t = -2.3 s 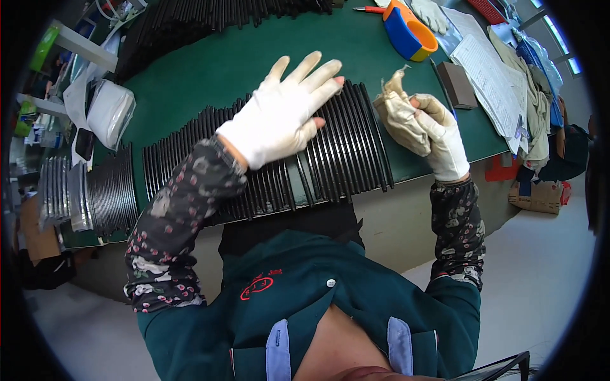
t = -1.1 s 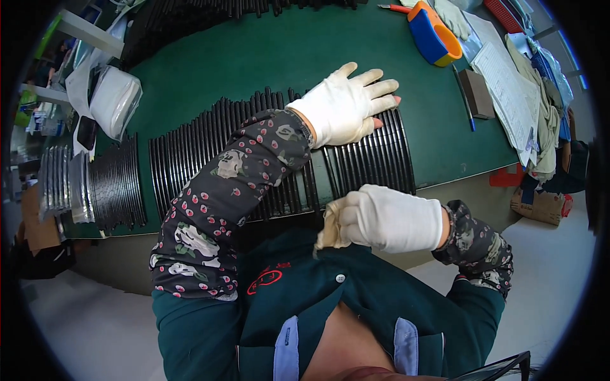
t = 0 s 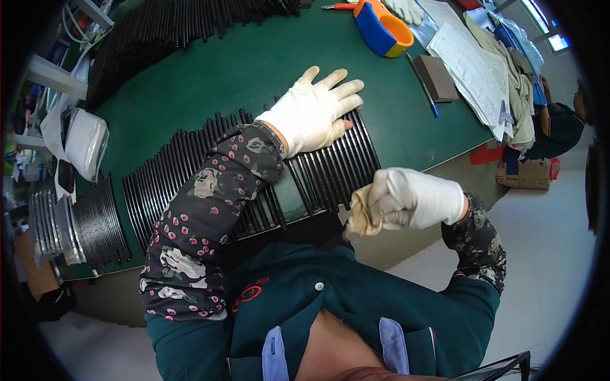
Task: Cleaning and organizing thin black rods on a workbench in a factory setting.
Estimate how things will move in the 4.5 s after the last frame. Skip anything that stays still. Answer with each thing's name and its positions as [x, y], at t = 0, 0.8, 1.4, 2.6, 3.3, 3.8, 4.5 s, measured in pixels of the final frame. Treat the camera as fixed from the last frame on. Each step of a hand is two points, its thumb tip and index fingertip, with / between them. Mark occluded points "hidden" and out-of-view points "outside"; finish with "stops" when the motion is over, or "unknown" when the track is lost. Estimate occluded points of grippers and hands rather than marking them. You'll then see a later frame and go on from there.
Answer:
crumpled beige cloth: [363, 212] [394, 172] [275, 224] [383, 126] [318, 232] [280, 207] [268, 230]
row of thin black rods: [262, 173] [243, 178] [249, 178] [247, 169] [253, 176] [234, 182] [230, 181]
left hand: [341, 124]/[355, 99] [268, 108]/[280, 63] [287, 118]/[295, 81] [309, 254]/[326, 242] [317, 131]/[335, 97] [321, 129]/[338, 99] [332, 129]/[343, 98]
right hand: [381, 214]/[378, 212] [413, 186]/[413, 180] [296, 245]/[290, 240] [399, 141]/[396, 128] [331, 241]/[331, 238] [316, 214]/[313, 211] [300, 234]/[300, 235]

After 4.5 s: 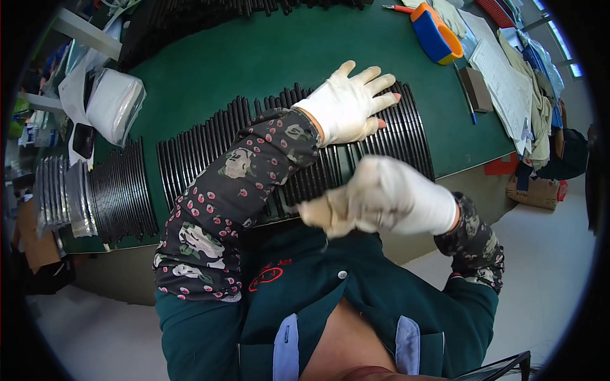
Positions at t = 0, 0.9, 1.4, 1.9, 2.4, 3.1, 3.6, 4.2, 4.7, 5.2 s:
crumpled beige cloth: [329, 211] [307, 227] [263, 177] [308, 185] [295, 207] [324, 214] [337, 128] [289, 233] [252, 165] [276, 238]
row of thin black rods: [297, 157] [282, 162] [273, 161] [289, 157] [289, 158] [289, 158] [264, 164] [287, 161] [282, 165] [282, 165]
left hand: [382, 122]/[394, 95] [331, 106]/[342, 75] [337, 104]/[344, 71] [361, 103]/[365, 68] [361, 102]/[366, 66] [362, 100]/[368, 62] [244, 132]/[256, 85] [309, 115]/[317, 77] [305, 111]/[315, 76] [314, 112]/[321, 77]
right hand: [359, 217]/[363, 218] [318, 233]/[324, 234] [302, 194]/[286, 190] [330, 202]/[327, 196] [329, 210]/[324, 207] [350, 223]/[351, 222] [363, 138]/[356, 130] [312, 240]/[310, 239] [276, 172]/[265, 172] [291, 246]/[291, 248]

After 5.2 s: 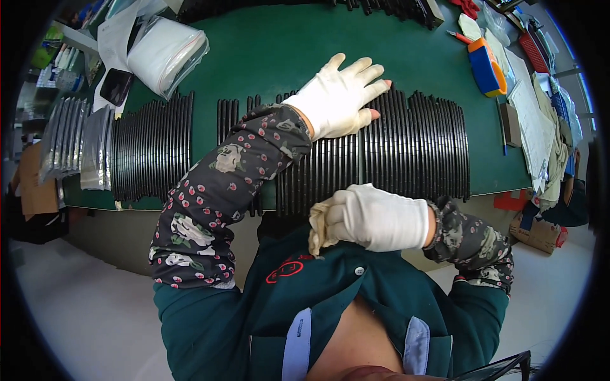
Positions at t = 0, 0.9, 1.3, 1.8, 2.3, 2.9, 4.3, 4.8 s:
crumpled beige cloth: [320, 226] [311, 123] [282, 142] [267, 228] [251, 171] [273, 176] [381, 115] [338, 124]
row of thin black rods: [341, 154] [314, 159] [314, 161] [313, 160] [307, 158] [307, 158] [322, 155] [296, 157]
left hand: [373, 112]/[384, 81] [310, 125]/[325, 89] [304, 122]/[330, 88] [314, 119]/[336, 87] [315, 124]/[334, 90] [309, 122]/[329, 87] [331, 155]/[352, 111] [314, 135]/[337, 100]
right hand: [334, 236]/[334, 238] [335, 140]/[328, 131] [303, 157]/[289, 148] [284, 237]/[272, 232] [266, 177]/[246, 179] [303, 194]/[294, 196] [397, 121]/[388, 111] [362, 139]/[353, 127]

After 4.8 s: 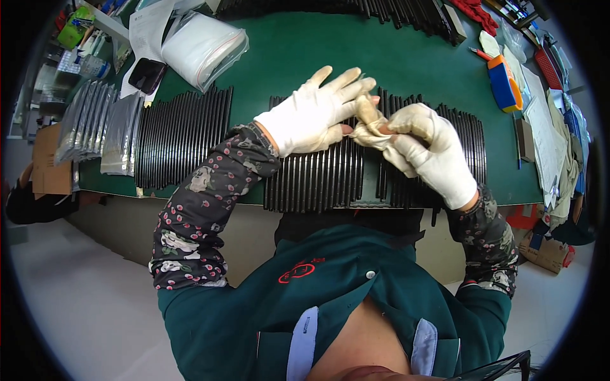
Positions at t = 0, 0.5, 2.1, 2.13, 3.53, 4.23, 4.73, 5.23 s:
crumpled beige cloth: [373, 129] [320, 154] [378, 127] [376, 127] [257, 185] [257, 174] [315, 64] [342, 65]
row of thin black rods: [329, 157] [325, 161] [313, 151] [313, 150] [308, 142] [308, 142] [308, 142] [314, 150]
left hand: [346, 138]/[369, 107] [346, 132]/[373, 107] [310, 230]/[311, 192] [310, 231]/[313, 195] [314, 213]/[316, 204] [315, 213]/[319, 203] [312, 212]/[316, 202] [319, 230]/[328, 201]
right hand: [394, 145]/[387, 133] [332, 188]/[321, 183] [392, 112]/[382, 109] [390, 112]/[381, 110] [274, 198]/[267, 190] [274, 184]/[262, 177] [318, 74]/[323, 71] [348, 75]/[350, 71]

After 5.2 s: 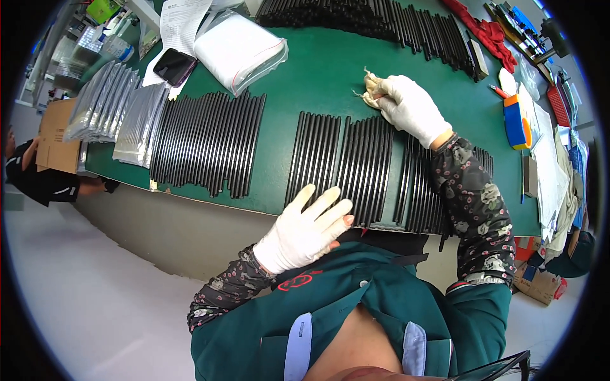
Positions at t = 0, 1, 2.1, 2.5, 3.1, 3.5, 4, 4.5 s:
crumpled beige cloth: [373, 90] [323, 103] [278, 126] [352, 83] [398, 98] [356, 92] [395, 71] [371, 94]
row of thin black rods: [341, 170] [323, 166] [322, 171] [322, 171] [330, 167] stops
left hand: [333, 246]/[346, 220] [339, 233]/[344, 225] [335, 233]/[338, 225] [336, 228]/[334, 222] [342, 257]/[366, 212] [344, 241]/[363, 222] [348, 235]/[364, 224] [358, 246]/[380, 235]
right hand: [377, 100]/[379, 96] [317, 112]/[320, 100] [285, 142]/[276, 128] [362, 88]/[363, 82] [407, 110]/[410, 106] [355, 109]/[352, 94] [391, 76]/[395, 74] [373, 101]/[373, 98]

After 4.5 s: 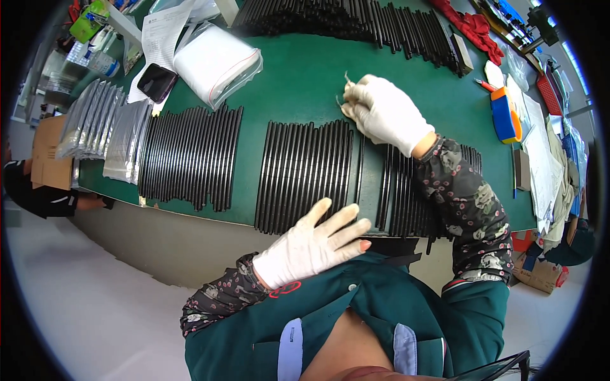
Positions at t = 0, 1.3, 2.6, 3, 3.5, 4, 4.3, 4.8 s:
crumpled beige cloth: [350, 98] [298, 184] [411, 130] [365, 105] [336, 160] [350, 110] [387, 88] [432, 118]
row of thin black rods: [307, 176] [303, 180] [330, 180] stops
left hand: [344, 252]/[365, 241] [345, 247]/[345, 239] [364, 270]/[403, 241] [362, 265]/[395, 234] [376, 249]/[394, 233] [363, 267]/[393, 235] [355, 262]/[392, 232] [381, 158]/[406, 141]
right hand: [351, 105]/[352, 102] [314, 189]/[302, 185] [415, 143]/[419, 136] [366, 112]/[366, 106] [343, 165]/[346, 155] [357, 121]/[351, 113] [392, 95]/[392, 88] [435, 121]/[437, 111]

